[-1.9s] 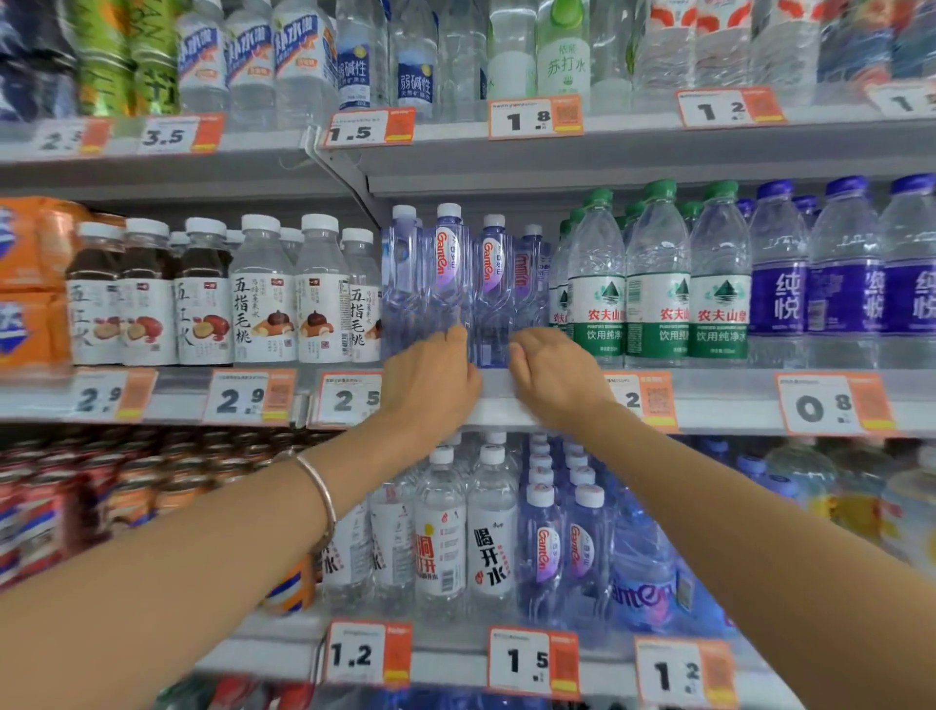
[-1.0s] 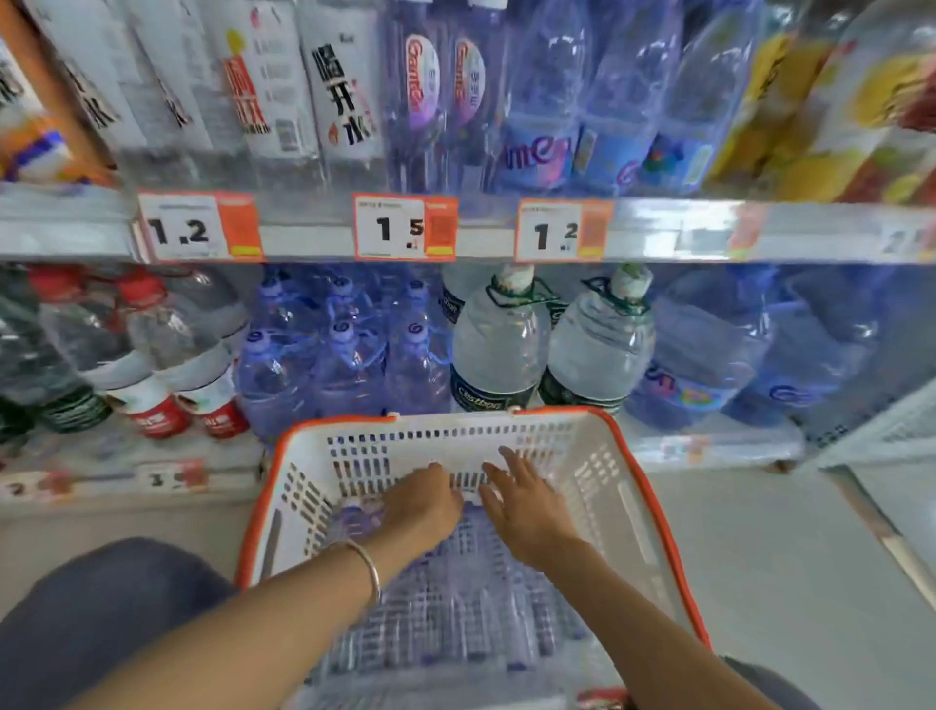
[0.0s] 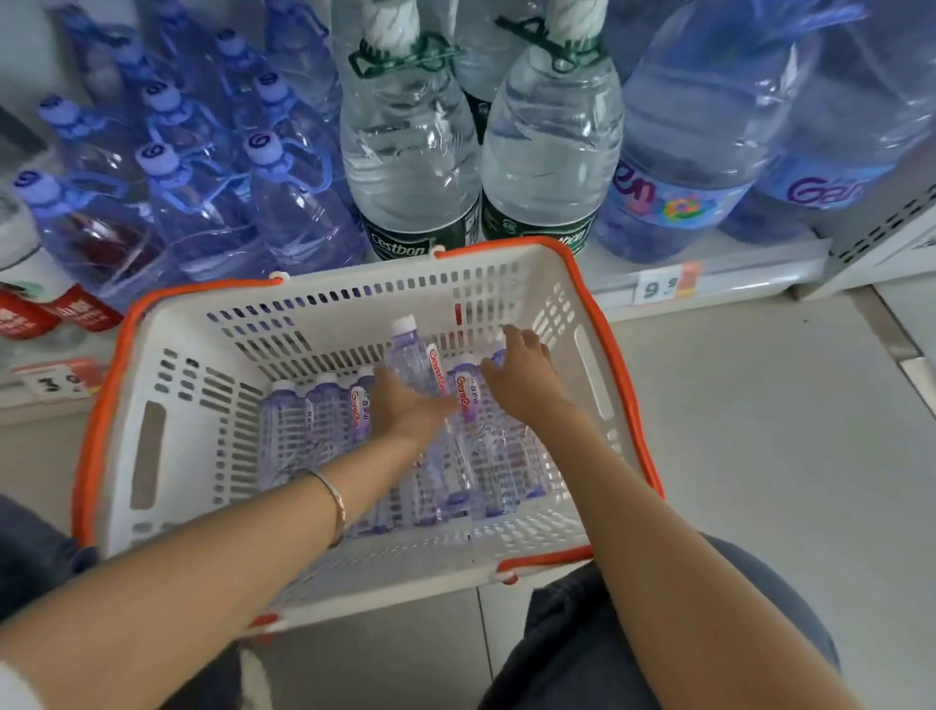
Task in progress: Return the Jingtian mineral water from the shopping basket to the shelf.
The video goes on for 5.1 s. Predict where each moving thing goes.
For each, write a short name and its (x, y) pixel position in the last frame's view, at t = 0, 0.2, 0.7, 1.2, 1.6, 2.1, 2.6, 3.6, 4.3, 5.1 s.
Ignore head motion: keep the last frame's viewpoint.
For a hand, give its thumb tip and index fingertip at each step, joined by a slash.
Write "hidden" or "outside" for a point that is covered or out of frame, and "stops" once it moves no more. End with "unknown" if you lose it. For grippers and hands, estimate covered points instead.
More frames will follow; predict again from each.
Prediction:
clear purple Ganten water bottle: (426, 405) (386, 360) (304, 365) (269, 331) (205, 236) outside hidden hidden hidden hidden
clear purple Ganten water bottle: (477, 436) (477, 436) (465, 438) (461, 406) (396, 280) outside hidden hidden hidden hidden
left hand: (463, 399)/(393, 361) (422, 366)/(359, 305) (345, 384)/(285, 311) (319, 350)/(239, 269) (279, 265)/(164, 145) outside unknown
right hand: (489, 362)/(508, 328) (492, 386)/(517, 347) (438, 442)/(485, 411) (434, 417)/(482, 368) (361, 331)/(404, 255) outside unknown

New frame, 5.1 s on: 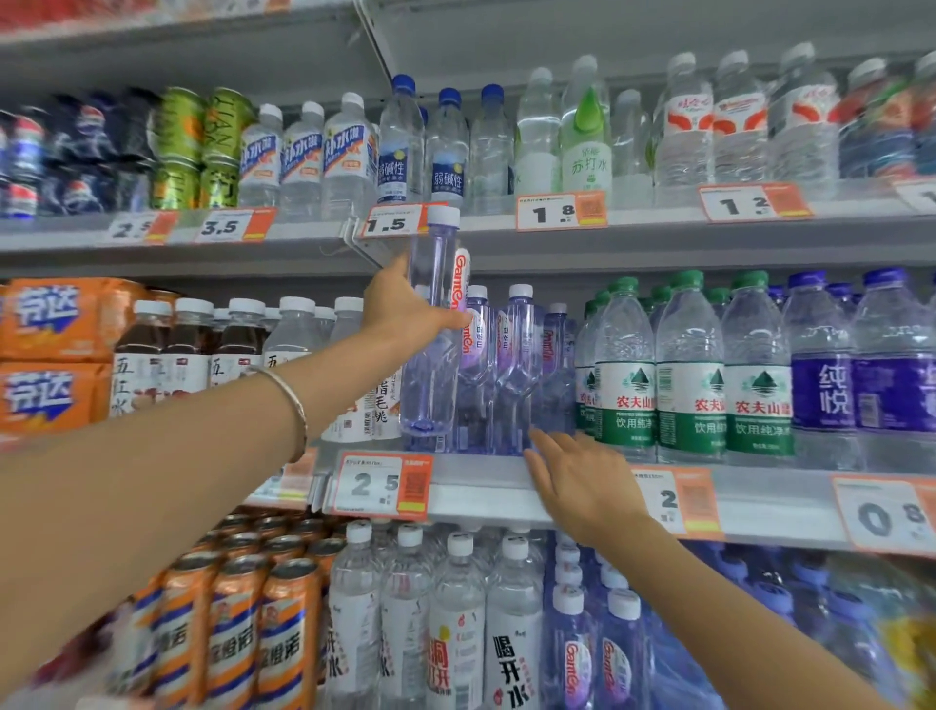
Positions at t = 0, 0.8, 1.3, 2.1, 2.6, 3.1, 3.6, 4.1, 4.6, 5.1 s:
clear purple Ganten water bottle: (434, 325) (421, 361) (427, 362) (426, 339) stops
left hand: (476, 321)/(432, 270) (450, 361)/(421, 325) (459, 363)/(406, 318) outside outside outside outside outside outside outside
right hand: (528, 447)/(531, 432) (532, 448)/(541, 460) (534, 452)/(553, 478) outside/(642, 705) outside outside outside outside outside outside

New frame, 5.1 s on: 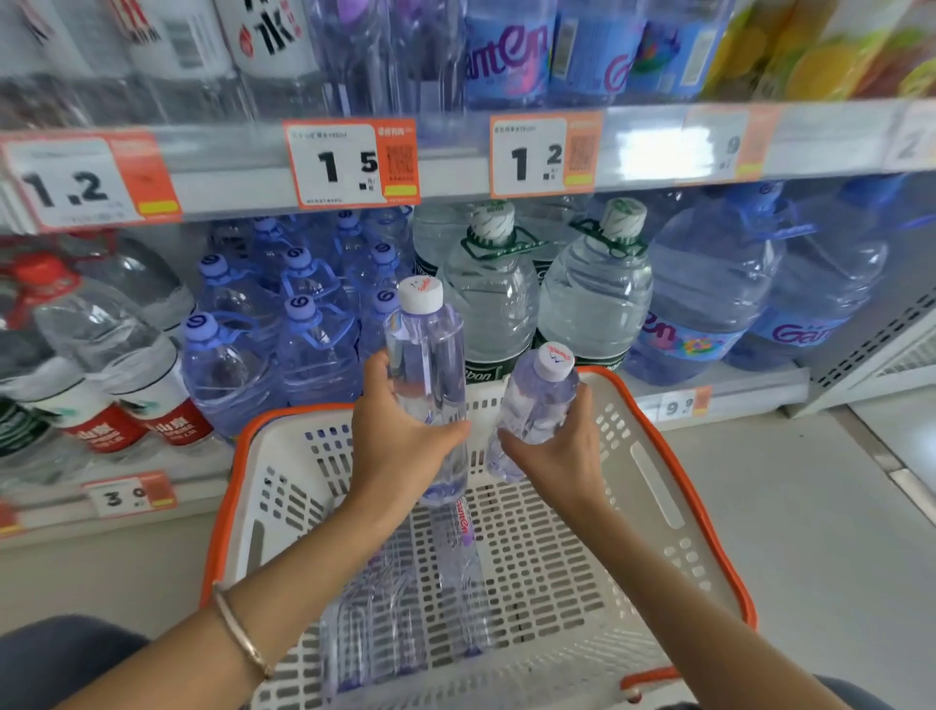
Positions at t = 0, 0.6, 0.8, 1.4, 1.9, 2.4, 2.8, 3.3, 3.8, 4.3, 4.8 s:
clear purple Ganten water bottle: (430, 389) (357, 69) outside hidden hidden hidden hidden hidden outside outside outside
clear purple Ganten water bottle: (531, 413) hidden hidden hidden hidden hidden hidden outside outside outside outside
left hand: (467, 420)/(411, 356) (424, 14)/outside unknown
right hand: (502, 435)/(547, 385) outside unknown

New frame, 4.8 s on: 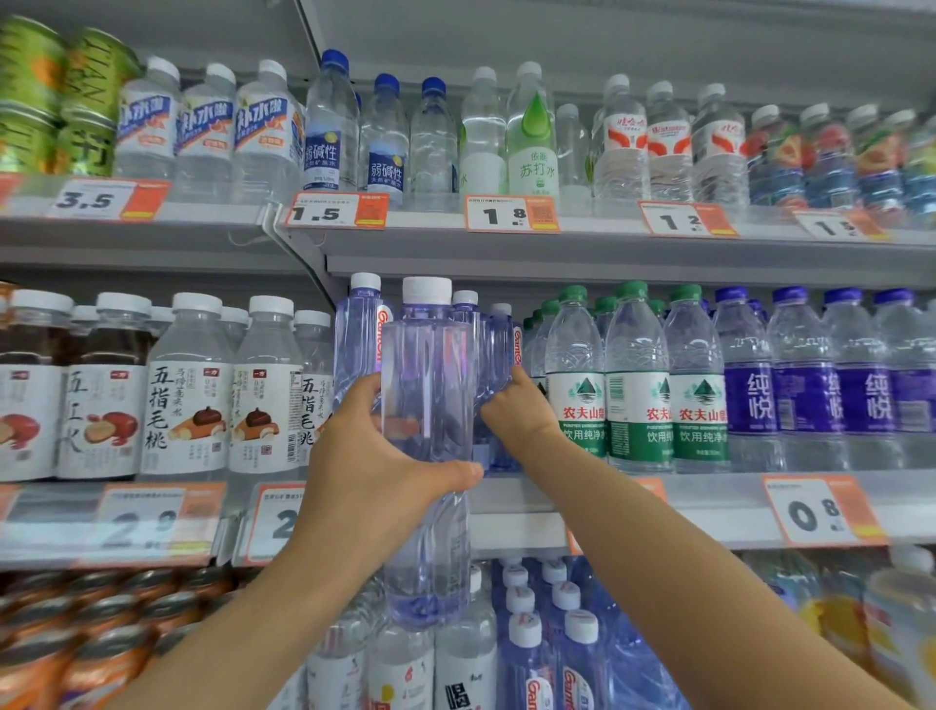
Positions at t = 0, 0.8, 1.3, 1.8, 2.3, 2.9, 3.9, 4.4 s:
clear purple Ganten water bottle: (429, 451) (430, 458) (417, 346) (411, 333) (407, 382) stops
left hand: (483, 471)/(404, 381) (486, 475)/(415, 385) (494, 375)/(414, 304) (476, 349)/(398, 295) (461, 391)/(388, 311) (442, 468)/(443, 343) outside outside
right hand: (511, 425)/(509, 425) (518, 424)/(516, 410) (514, 494)/(492, 436) (521, 491)/(500, 427) (525, 492)/(502, 426) (523, 493)/(500, 428) outside outside

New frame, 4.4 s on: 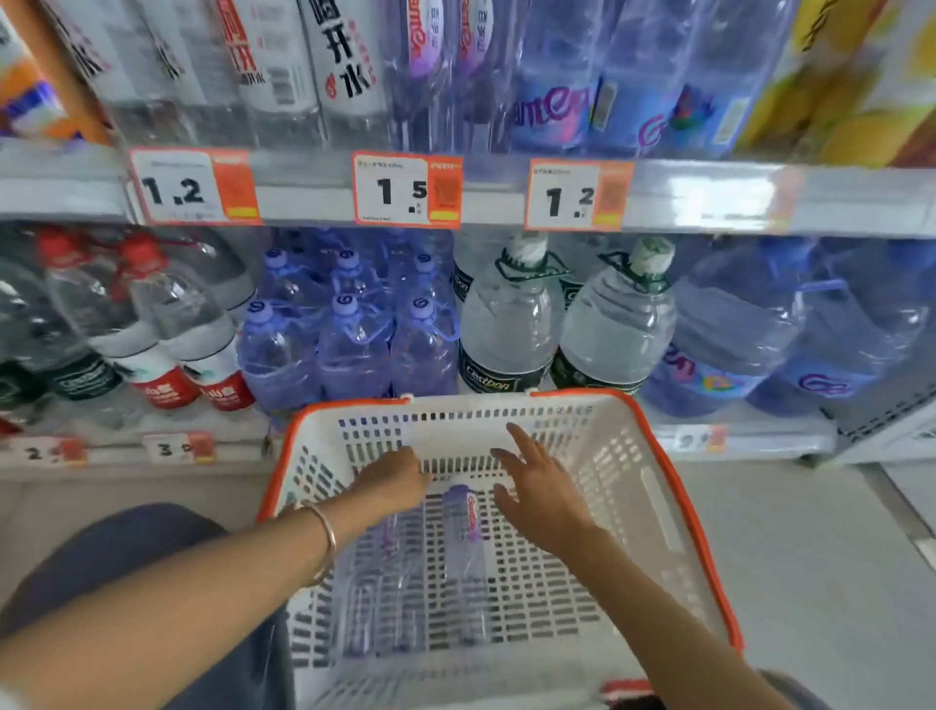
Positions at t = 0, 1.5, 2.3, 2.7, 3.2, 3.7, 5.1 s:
clear purple Ganten water bottle: (404, 578) (399, 400) (395, 395) (414, 393) (384, 240) outside hidden
clear purple Ganten water bottle: (465, 564) (465, 564) (474, 503) (498, 446) (490, 273) outside outside
left hand: (428, 473)/(415, 470) (424, 449)/(394, 400) (424, 440)/(383, 386) (444, 432)/(400, 387) (434, 287)/(372, 222) outside unknown
right hand: (493, 481)/(490, 440) (470, 521)/(487, 495) (455, 523)/(491, 490) (468, 471)/(515, 433) (457, 320)/(510, 258) outside unknown

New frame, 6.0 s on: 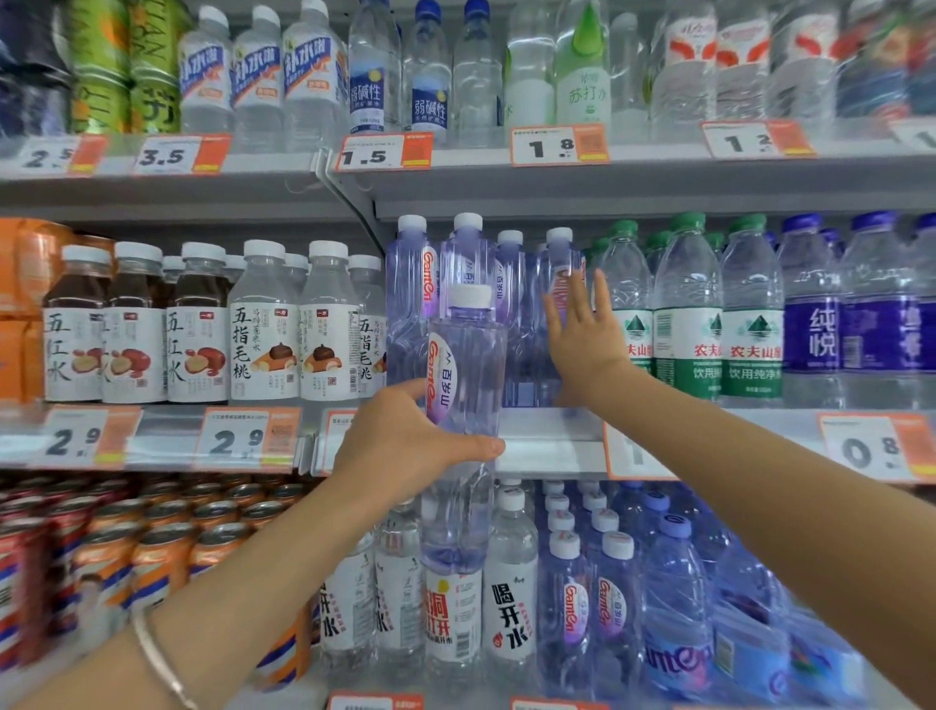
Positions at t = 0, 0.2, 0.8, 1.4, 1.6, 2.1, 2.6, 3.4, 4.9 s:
clear purple Ganten water bottle: (461, 429) (464, 426) (458, 346) (536, 272) (533, 282) (537, 314) (538, 316) (538, 316) hidden
left hand: (507, 436)/(443, 378) (505, 436)/(442, 380) (503, 360)/(433, 313) (563, 285)/(478, 238) (565, 290)/(489, 268) (554, 320)/(493, 270) (546, 389)/(555, 292) (566, 511)/(550, 521) outside
right hand: (554, 380)/(551, 287) (555, 375)/(552, 290) (590, 388)/(585, 345) (602, 439)/(586, 383) (601, 439)/(587, 383) (603, 438)/(589, 383) (605, 438)/(592, 385) (616, 532)/(608, 515) outside

